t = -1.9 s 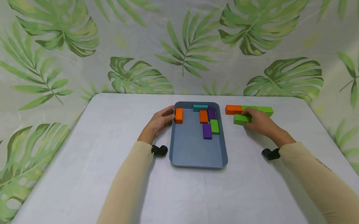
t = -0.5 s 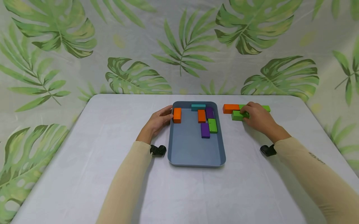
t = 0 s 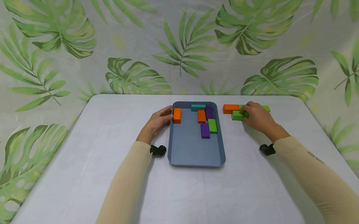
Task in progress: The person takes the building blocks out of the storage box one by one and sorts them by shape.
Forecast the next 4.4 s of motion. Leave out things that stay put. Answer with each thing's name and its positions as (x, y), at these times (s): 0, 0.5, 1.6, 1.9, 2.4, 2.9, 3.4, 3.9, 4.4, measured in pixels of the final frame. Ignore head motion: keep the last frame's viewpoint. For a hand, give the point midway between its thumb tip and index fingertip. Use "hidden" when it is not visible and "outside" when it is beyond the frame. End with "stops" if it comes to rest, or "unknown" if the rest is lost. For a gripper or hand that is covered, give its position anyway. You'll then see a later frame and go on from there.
thick orange block: (177, 116) (177, 116) (177, 116) (177, 116) (179, 116) (181, 117) (182, 118) (186, 116) (209, 110)
right hand: (244, 116) (243, 116) (188, 111) (180, 113) (178, 116) (185, 116) (185, 117) (189, 115) (211, 111)

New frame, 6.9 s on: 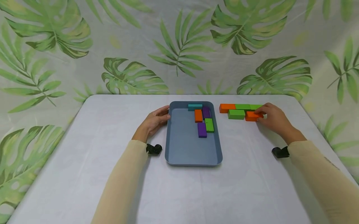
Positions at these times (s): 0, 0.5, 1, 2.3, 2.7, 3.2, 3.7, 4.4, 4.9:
flat teal block: (195, 107) (195, 107) (195, 107) (195, 107) (195, 107) (191, 107) (190, 110) (183, 117) (184, 121)
right hand: (258, 117) (255, 115) (255, 115) (227, 105) (205, 106) (194, 107) (194, 109) (185, 118) (191, 121)

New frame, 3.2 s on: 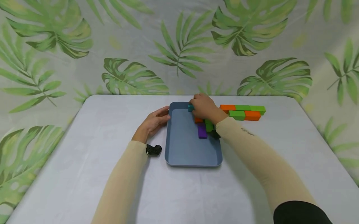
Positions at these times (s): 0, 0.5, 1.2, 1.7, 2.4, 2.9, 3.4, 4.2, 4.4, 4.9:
flat teal block: (191, 108) (190, 111) (184, 118) (184, 121) (182, 118) (199, 108) (234, 118) (234, 136) stops
right hand: (194, 108) (194, 109) (185, 118) (191, 122) (186, 117) (202, 109) (238, 120) (237, 136) stops

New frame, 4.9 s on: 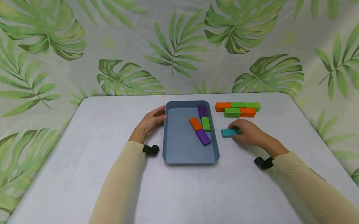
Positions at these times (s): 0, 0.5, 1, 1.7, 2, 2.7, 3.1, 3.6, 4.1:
flat orange block: (196, 124) (196, 124) (196, 124) (196, 124) (196, 124) (190, 123) (189, 124) (188, 125) (188, 122)
right hand: (232, 133) (232, 133) (232, 127) (214, 117) (199, 118) (193, 124) (192, 124) (193, 125) (192, 121)

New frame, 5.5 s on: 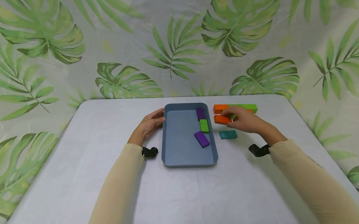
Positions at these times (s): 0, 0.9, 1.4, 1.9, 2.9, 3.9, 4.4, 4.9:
flat orange block: (222, 120) (246, 129) (245, 131) stops
flat purple block: (201, 114) (201, 114) (201, 114) (201, 114) (201, 114) (201, 114) (191, 112) (189, 113)
right hand: (226, 120) (248, 128) (248, 130) (245, 132) (244, 133) (201, 118) (196, 119) (192, 116)

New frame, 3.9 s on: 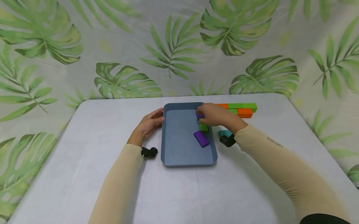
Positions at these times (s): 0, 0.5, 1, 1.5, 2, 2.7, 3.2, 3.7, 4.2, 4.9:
flat purple block: (200, 116) (190, 112) (188, 113) (184, 116) (184, 116) (185, 115) (191, 117) (212, 119) (237, 122) (262, 126)
right hand: (201, 118) (196, 118) (192, 116) (189, 115) (188, 116) (189, 115) (194, 117) (215, 120) (240, 123) (264, 127)

